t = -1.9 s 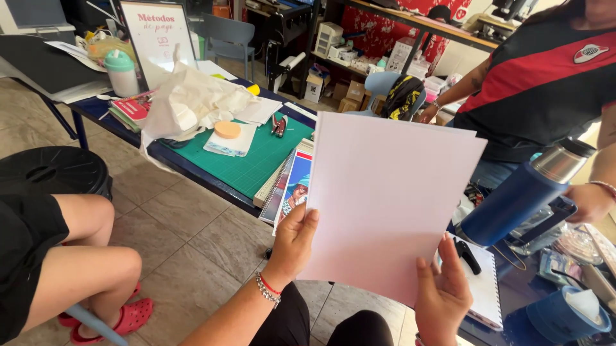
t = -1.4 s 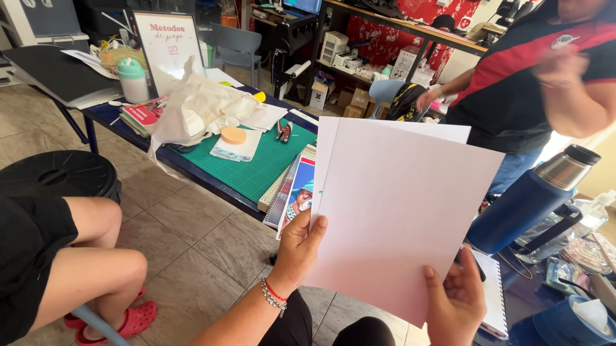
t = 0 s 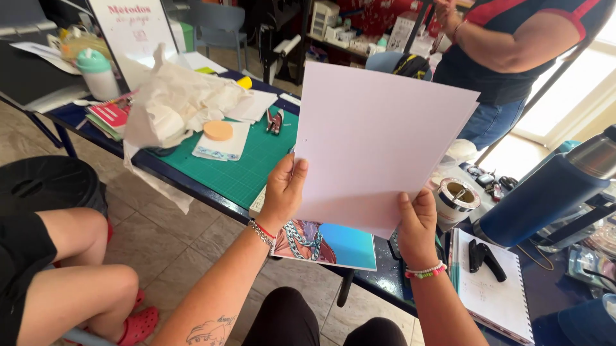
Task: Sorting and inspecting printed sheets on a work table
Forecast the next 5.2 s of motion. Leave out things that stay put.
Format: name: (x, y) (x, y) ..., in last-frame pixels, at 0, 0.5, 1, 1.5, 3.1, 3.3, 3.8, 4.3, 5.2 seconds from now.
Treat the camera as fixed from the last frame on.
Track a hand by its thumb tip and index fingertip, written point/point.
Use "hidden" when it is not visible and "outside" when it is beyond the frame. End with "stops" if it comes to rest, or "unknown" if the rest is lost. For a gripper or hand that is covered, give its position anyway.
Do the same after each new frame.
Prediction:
Pink Panther printed sheet: hidden (351, 231) (354, 235) (369, 271) (524, 311) (508, 336) (443, 290) (380, 293) (342, 270)
Messi football printed sheet: (375, 149) hidden hidden hidden (350, 259) (351, 259) (358, 261) hidden hidden
left hand: (302, 161)/(308, 170) (310, 198)/(314, 200) (287, 197)/(295, 185) (319, 263)/(315, 238) (291, 252)/(301, 240) (291, 254)/(298, 243) (302, 259)/(311, 246) (317, 275)/(319, 298) (293, 235)/(303, 237)
right hand: (406, 194)/(406, 190) (399, 212)/(406, 208) (407, 218)/(412, 218) (421, 279)/(441, 254) (552, 305)/(546, 315) (551, 305)/(547, 299) (491, 286)/(487, 287) (434, 279)/(440, 276) (416, 276)/(416, 252)

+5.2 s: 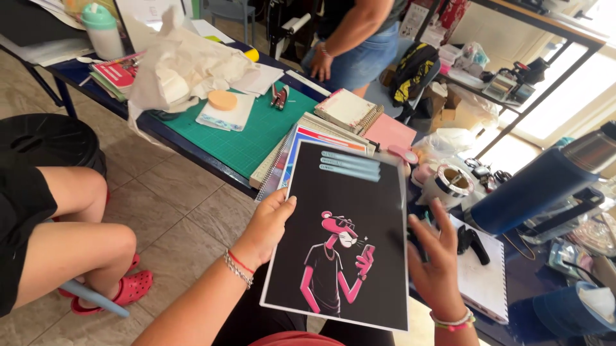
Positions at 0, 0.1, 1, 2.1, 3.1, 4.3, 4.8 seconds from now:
Messi football printed sheet: hidden hidden (365, 131) (372, 121) (347, 136) (336, 140) (337, 224)
left hand: (295, 198)/(304, 200) (294, 191)/(298, 177) (302, 134)/(307, 141) (318, 152)/(315, 151) (307, 169)/(308, 155) (316, 181)/(317, 170) (308, 241)/(320, 245)
right hand: (410, 243)/(412, 219) (385, 245)/(393, 218) (393, 142)/(397, 138) (390, 149)/(401, 142) (373, 161)/(379, 151) (438, 189)/(441, 194) (426, 223)/(432, 215)

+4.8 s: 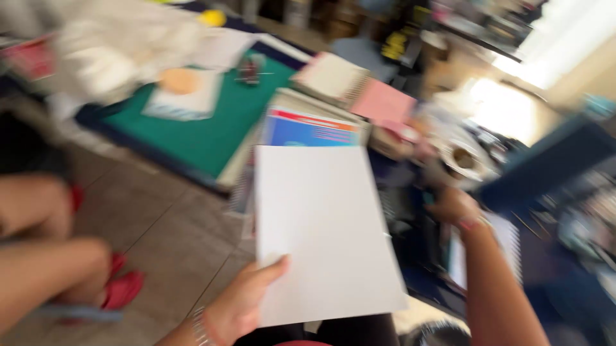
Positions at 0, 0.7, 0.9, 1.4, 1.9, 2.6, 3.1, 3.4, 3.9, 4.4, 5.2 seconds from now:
Messi football printed sheet: (325, 234) (321, 240) (320, 244) (317, 237) (314, 239) (313, 239) (315, 239) (314, 240) (312, 239) (313, 239) (319, 247)
teal and black pen: hidden (354, 182) (303, 182) (291, 177) (290, 179) (290, 180) (296, 202) (296, 212) (294, 215) (293, 215) (389, 171)
left hand: (290, 261)/(306, 259) (291, 259)/(296, 254) (295, 260)/(303, 257) (293, 254)/(299, 256) (294, 256)/(301, 254) (293, 257)/(299, 254) (292, 258)/(297, 255) (292, 258)/(295, 254) (293, 257)/(296, 254) (293, 258)/(296, 254) (281, 275)/(291, 263)
right hand: (429, 208)/(435, 198) (315, 183)/(307, 186) (279, 200)/(272, 196) (269, 202)/(274, 197) (267, 203)/(273, 198) (266, 204)/(272, 199) (275, 235)/(277, 224) (279, 247)/(277, 241) (276, 248)/(275, 242) (277, 248)/(274, 243) (393, 186)/(397, 180)

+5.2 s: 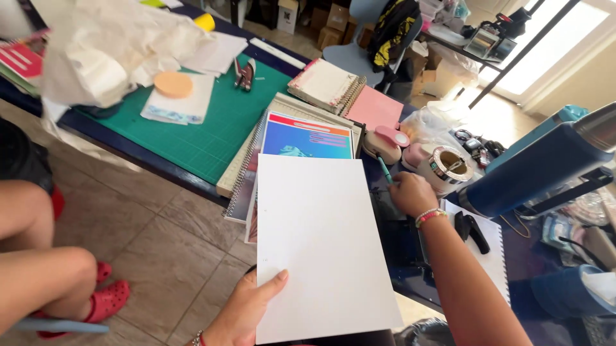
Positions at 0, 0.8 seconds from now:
Messi football printed sheet: (322, 245) (391, 263)
left hand: (286, 274)/(294, 262) (340, 299)/(351, 281)
right hand: (389, 186)/(393, 180) (427, 291)/(424, 267)

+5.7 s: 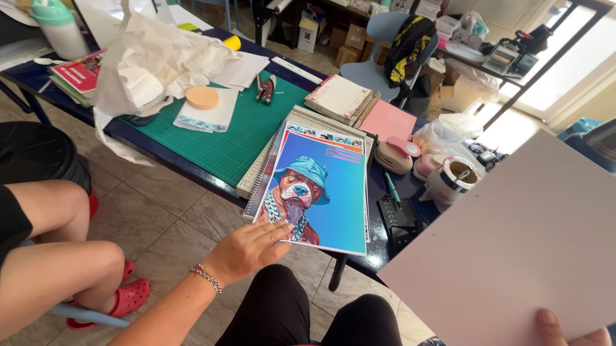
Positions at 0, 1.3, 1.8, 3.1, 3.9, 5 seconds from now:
Messi football printed sheet: (520, 255) (479, 197) (369, 192) (351, 146) (358, 172) (339, 127)
bulldog printed sheet: (318, 190) (351, 123) (177, 90) (249, 143) (324, 151) (337, 122)
left hand: (281, 245)/(293, 243) (301, 54)/(295, 36) (84, 46)/(64, 30) (228, 42)/(234, 46) (273, 175)/(271, 166) (297, 150)/(283, 132)
right hand: (585, 313)/(595, 295) (493, 249)/(508, 227) (404, 195)/(409, 185) (413, 157)/(421, 156) (409, 193)/(413, 181) (384, 148)/(394, 137)

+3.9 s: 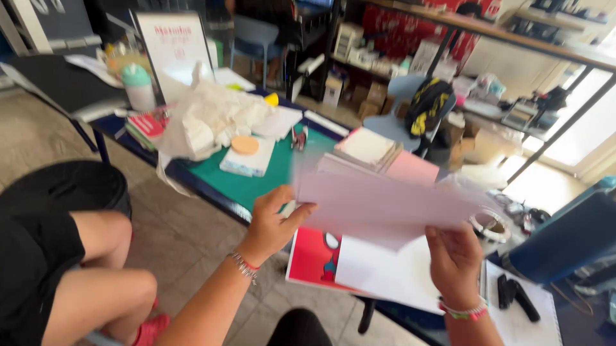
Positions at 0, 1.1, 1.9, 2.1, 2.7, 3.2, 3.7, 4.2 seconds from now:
Messi football printed sheet: (385, 207) (367, 169) (369, 171) (372, 174) stops
bulldog printed sheet: (356, 187) (365, 165) hidden hidden hidden hidden hidden hidden
left hand: (313, 205)/(312, 197) (330, 187)/(318, 172) (318, 185)/(316, 187) (321, 186)/(319, 187) (323, 188)/(322, 190) (323, 189)/(323, 192) (329, 189)/(326, 186) (324, 205)/(326, 190)
right hand: (432, 229)/(435, 218) (407, 189)/(416, 180) (391, 189)/(402, 179) (390, 191)/(401, 179) (423, 167)/(432, 155) (435, 147)/(443, 133) (438, 145)/(447, 132) (437, 143)/(441, 133)

